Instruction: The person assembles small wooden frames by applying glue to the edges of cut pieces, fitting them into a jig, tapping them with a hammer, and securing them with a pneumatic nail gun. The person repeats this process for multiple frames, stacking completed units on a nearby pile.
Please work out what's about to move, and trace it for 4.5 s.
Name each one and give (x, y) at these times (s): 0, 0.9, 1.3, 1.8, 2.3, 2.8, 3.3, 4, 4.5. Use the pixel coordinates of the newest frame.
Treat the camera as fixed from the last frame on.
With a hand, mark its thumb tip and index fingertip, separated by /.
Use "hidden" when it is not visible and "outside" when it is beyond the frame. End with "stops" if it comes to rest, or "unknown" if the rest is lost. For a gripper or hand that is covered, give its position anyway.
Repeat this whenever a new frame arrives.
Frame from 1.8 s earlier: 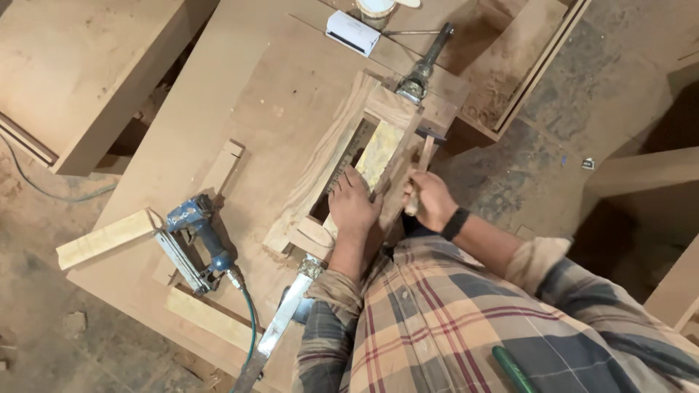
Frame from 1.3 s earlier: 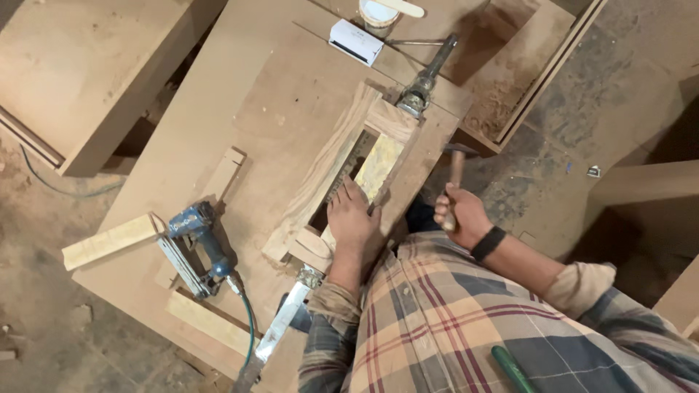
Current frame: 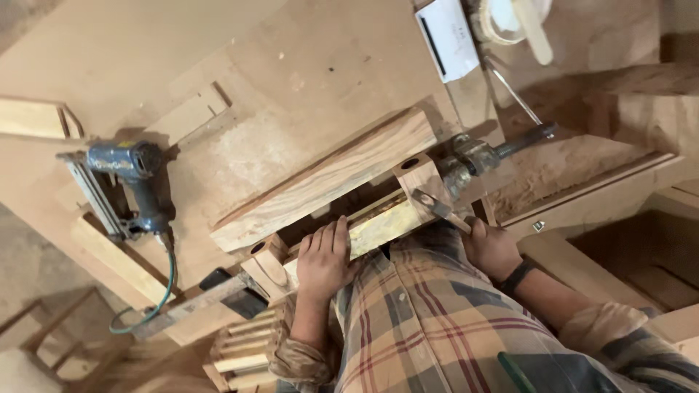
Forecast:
wooden-handled hammer: (453, 218) (356, 245) (342, 256) (321, 130) (288, 142) stops
blue pneumatic nail gun: (126, 188) (126, 188) (126, 188) (126, 188) (134, 170) (131, 218) (333, 238) (414, 242) (399, 268)
wooden frame of a slat and two end blocks: (355, 233) (334, 267) (338, 269) (326, 289) stops
left hand: (360, 258)/(343, 215) (315, 260)/(260, 236) (318, 252)/(259, 226) (299, 251)/(252, 225) (201, 175)/(146, 154) (172, 220)/(146, 212) (304, 301)/(284, 292) (254, 271)/(239, 268) (245, 279)/(235, 273)
right hand: (463, 231)/(470, 218) (390, 248)/(400, 234) (387, 252)/(391, 241) (356, 166)/(354, 139) (354, 173)/(363, 163) (372, 194)/(374, 194) (358, 211)/(354, 209) (429, 211)/(445, 216) (429, 236)/(437, 243)

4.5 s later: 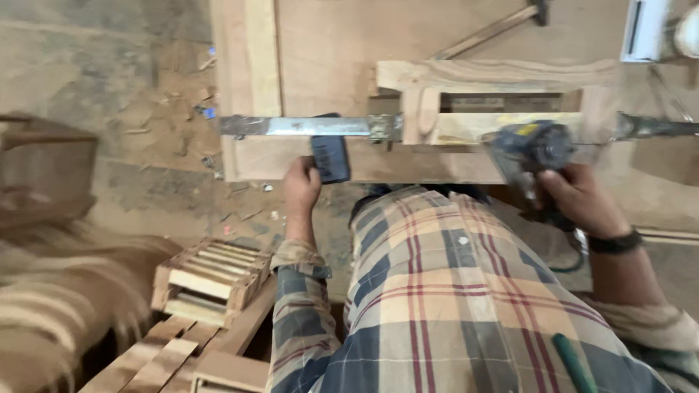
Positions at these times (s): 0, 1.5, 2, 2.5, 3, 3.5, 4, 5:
blue pneumatic nail gun: (533, 166) (485, 124) (500, 129) (617, 179) (618, 170) (615, 176) (617, 177) (607, 188)
left hand: (316, 166)/(310, 156) (417, 150)/(409, 101) (421, 152)/(406, 101) (447, 170)/(457, 114) stops
right hand: (542, 176)/(539, 190) (500, 128)/(513, 146) (518, 137)/(525, 150) (626, 177)/(605, 194) (627, 164)/(603, 177) (623, 171)/(601, 192) (626, 173)/(603, 195) (618, 190)/(603, 203)

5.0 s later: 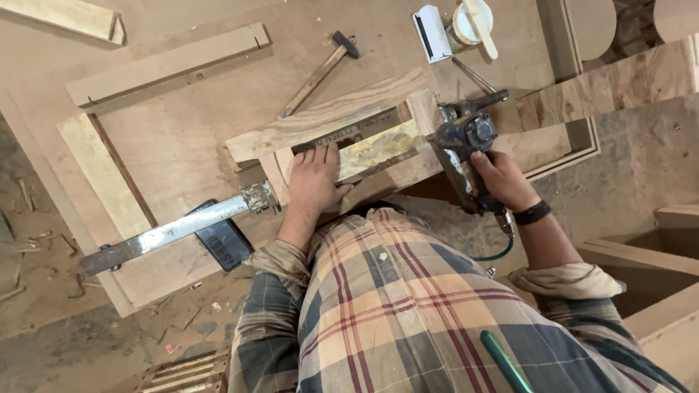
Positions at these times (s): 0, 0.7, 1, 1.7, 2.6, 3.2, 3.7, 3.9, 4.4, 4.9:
blue pneumatic nail gun: (467, 156) (318, 79) (176, 52) (134, 93) stops
metal bar clamp with screw handle: (301, 180) (301, 180) (301, 180) (301, 180) (340, 156) (368, 140) (353, 149) (358, 144) (348, 145) (330, 156)
left hand: (348, 189)/(333, 144) (327, 218)/(324, 202) (199, 228)/(193, 222) (334, 174)/(326, 142) (420, 136)/(393, 114) (416, 139)/(391, 115) (418, 138)/(392, 116) (417, 138)/(390, 116) (416, 137)/(391, 113) (397, 146)/(374, 120)
right hand: (476, 153)/(474, 166) (335, 53)/(320, 79) (198, 70)/(190, 66) (411, 143)/(422, 117) (441, 67)/(445, 69) (490, 43)/(480, 49) (509, 104)/(492, 106) (496, 61)/(474, 71) (499, 88)/(481, 97) (446, 123)/(438, 134)

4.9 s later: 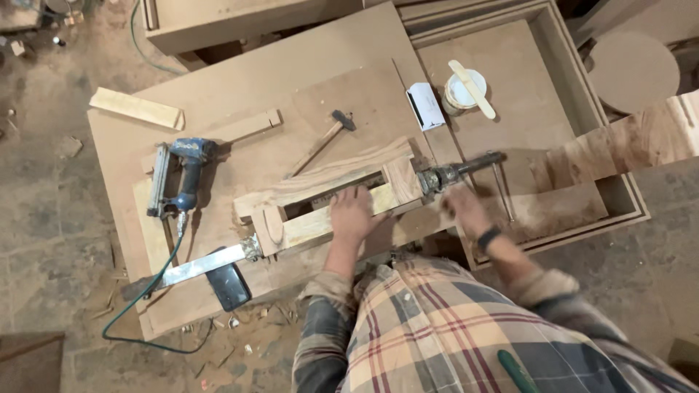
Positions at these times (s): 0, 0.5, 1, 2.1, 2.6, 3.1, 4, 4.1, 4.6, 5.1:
wooden frame of a slat and two end blocks: (333, 217) (341, 211) (352, 208) (344, 222) (351, 233) (378, 181) (193, 229) (199, 241) (236, 259) (228, 268)
dark board with pale spacer strip: hidden hidden hidden hidden (380, 245) (400, 202) (339, 133) (355, 132) (338, 134) (338, 134)
left hand: (388, 215)/(366, 191) (379, 223)/(365, 198) (377, 220)/(367, 198) (377, 230)/(368, 210) (383, 241)/(378, 219) (358, 192)/(384, 173) (163, 233)/(183, 215) (154, 255)/(184, 231) (156, 268)/(193, 253) (152, 266)/(184, 255)
right hand: (447, 192)/(442, 202) (418, 216)/(411, 214) (514, 171)/(529, 173) (476, 198)/(471, 203) (430, 235)/(421, 215) (395, 220)/(396, 179) (332, 145)/(341, 98) (334, 150)/(338, 104) (344, 135)/(340, 138) (339, 252)/(319, 210)

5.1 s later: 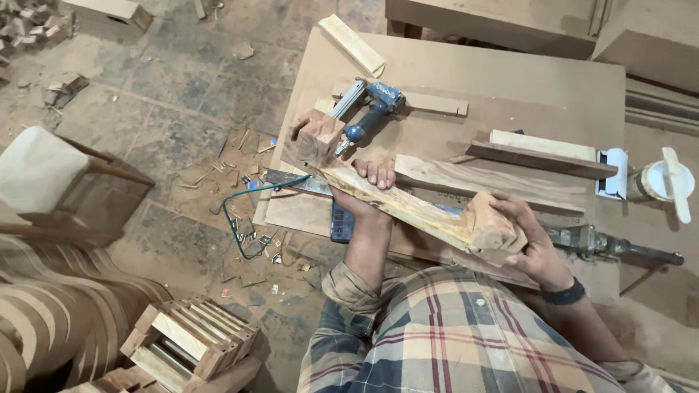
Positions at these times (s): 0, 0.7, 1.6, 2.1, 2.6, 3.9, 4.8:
wooden frame of a slat and two end blocks: (406, 205) (316, 288) (210, 325) (148, 343) (149, 371) stops
left hand: (329, 169)/(361, 175) (318, 286)/(317, 277) outside outside outside outside outside
right hand: (506, 251)/(498, 206) (392, 257)/(381, 249) (225, 341)/(235, 320) (161, 355)/(176, 346) (162, 382)/(175, 372) stops

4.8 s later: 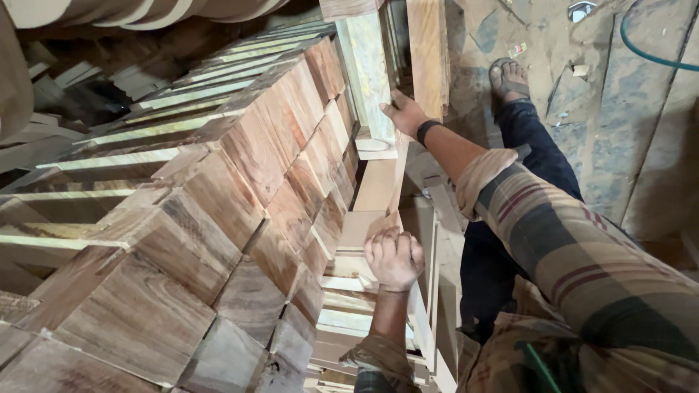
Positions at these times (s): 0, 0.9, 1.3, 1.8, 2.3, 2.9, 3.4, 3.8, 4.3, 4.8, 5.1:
pale wooden slat: (347, 321) (347, 321) (356, 309) (352, 345) outside outside outside stops
left hand: (413, 237)/(408, 234) (436, 236)/(412, 217) (379, 284)/(357, 303) (387, 319)/(376, 306) outside (670, 376)/(668, 367) outside outside outside outside outside
right hand: (370, 100)/(379, 87) (533, 190)/(540, 184) (569, 222)/(569, 221) (544, 274)/(545, 262) outside/(659, 366) outside outside outside outside/(635, 387) outside outside

